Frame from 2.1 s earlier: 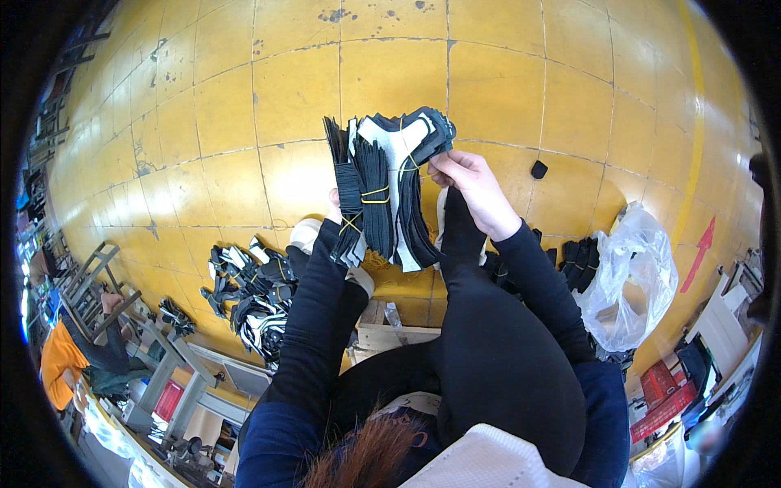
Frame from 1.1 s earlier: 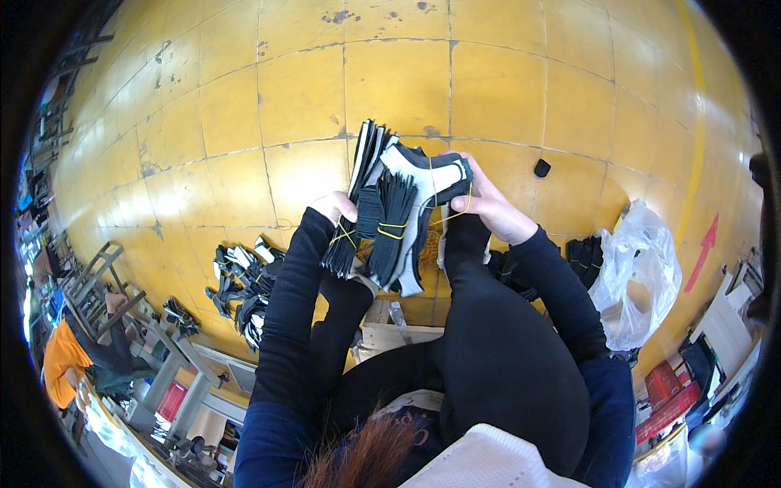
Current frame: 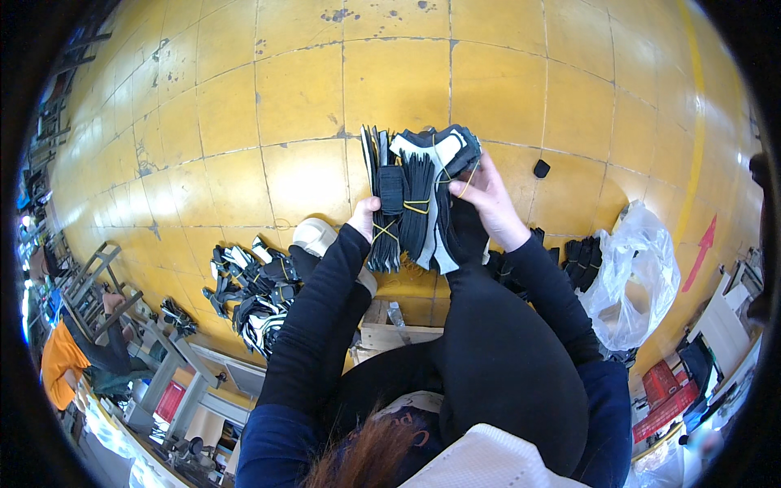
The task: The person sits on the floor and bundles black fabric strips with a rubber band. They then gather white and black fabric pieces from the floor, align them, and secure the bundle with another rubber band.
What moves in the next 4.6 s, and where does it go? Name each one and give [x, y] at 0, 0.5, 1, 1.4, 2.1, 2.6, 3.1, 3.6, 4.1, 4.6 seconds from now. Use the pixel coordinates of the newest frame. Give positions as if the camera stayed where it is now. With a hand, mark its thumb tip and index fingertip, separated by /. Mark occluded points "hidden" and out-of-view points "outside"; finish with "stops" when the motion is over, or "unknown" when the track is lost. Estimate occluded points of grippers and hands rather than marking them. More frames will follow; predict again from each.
bundle of black and white fabric pieces: [415, 198] [413, 183] [405, 202] [396, 192] [392, 234] [436, 244] [388, 189] [415, 180] [426, 232] [434, 222]
yellow rubber band: [469, 181] [446, 195] [449, 213] [437, 184] [466, 206] [408, 213] [427, 195] [467, 177] [458, 221] [441, 199]
left hand: [377, 204]/[405, 188] [399, 213]/[407, 175] [371, 205]/[405, 186] [339, 180]/[393, 154] [366, 228]/[393, 224] [425, 230]/[427, 226] [380, 187]/[390, 176] [399, 183]/[392, 168] [411, 257]/[429, 229] [428, 234]/[431, 211]
right hand: [449, 184]/[455, 144] [429, 206]/[442, 196] [437, 217]/[435, 197] [424, 183]/[422, 162] [451, 193]/[434, 147] [411, 232]/[378, 190] [485, 202]/[492, 217] [535, 145]/[557, 124] [442, 210]/[426, 157] [405, 269]/[395, 248]

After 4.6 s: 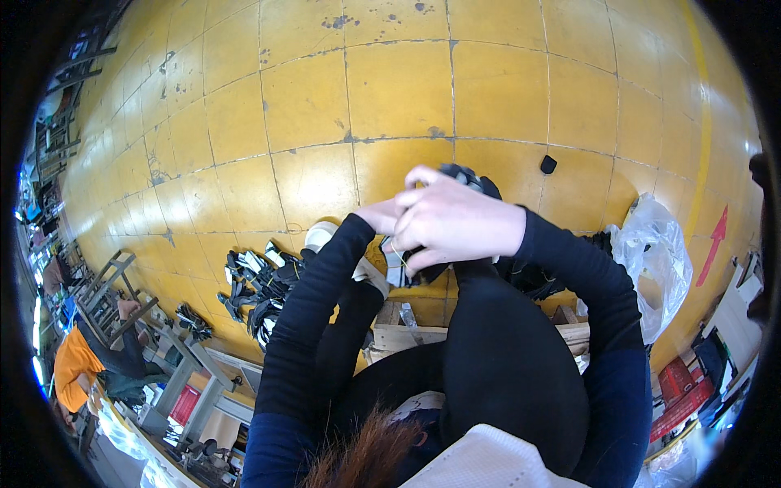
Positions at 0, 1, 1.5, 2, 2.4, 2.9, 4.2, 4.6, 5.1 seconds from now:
bundle of black and white fabric pieces: [442, 222] [423, 169] [442, 168] [454, 166] [451, 168] stops
yellow rubber band: [447, 199] [420, 168] [440, 152] [462, 150] [458, 154] [454, 159] hidden hidden hidden
left hand: [436, 234]/[439, 211] [409, 188]/[403, 152] [439, 199]/[418, 166] [457, 190]/[449, 157] [454, 193]/[457, 159] [453, 190]/[446, 155] [448, 190]/[440, 176] [450, 191]/[439, 169] [450, 198]/[437, 167]
right hand: [413, 268]/[402, 248] [442, 176]/[438, 165] [459, 164]/[457, 156] [477, 153]/[476, 150] [469, 150]/[473, 151] [458, 170]/[465, 163] [453, 168]/[471, 158] [448, 168]/[466, 163] [443, 167]/[465, 154]

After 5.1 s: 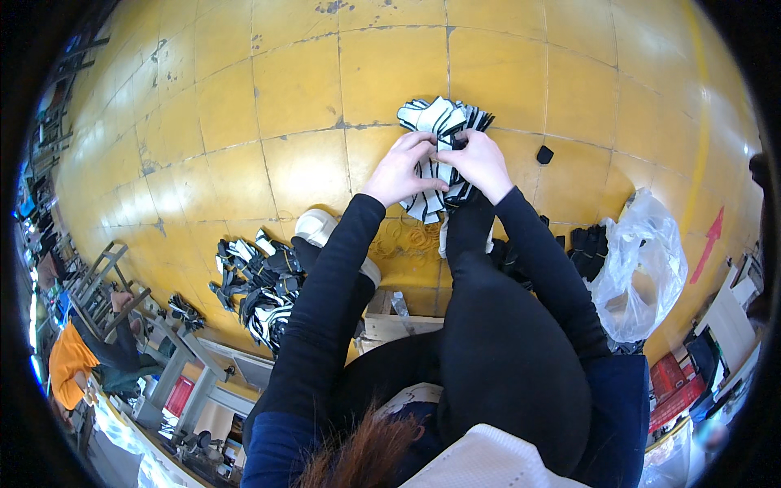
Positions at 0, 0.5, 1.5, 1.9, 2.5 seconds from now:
bundle of black and white fabric pieces: [441, 154] [440, 156] [401, 140] [353, 152] [247, 269]
yellow rubber band: hidden hidden [401, 138] [349, 145] [239, 265]
left hand: [444, 186]/[430, 154] [439, 163]/[430, 154] [375, 134]/[391, 132] [322, 146]/[355, 141] [232, 280]/[241, 263]
right hand: [437, 155]/[460, 142] [447, 135]/[461, 129] [462, 151]/[448, 132] [451, 186]/[449, 181] [471, 162]/[468, 160]

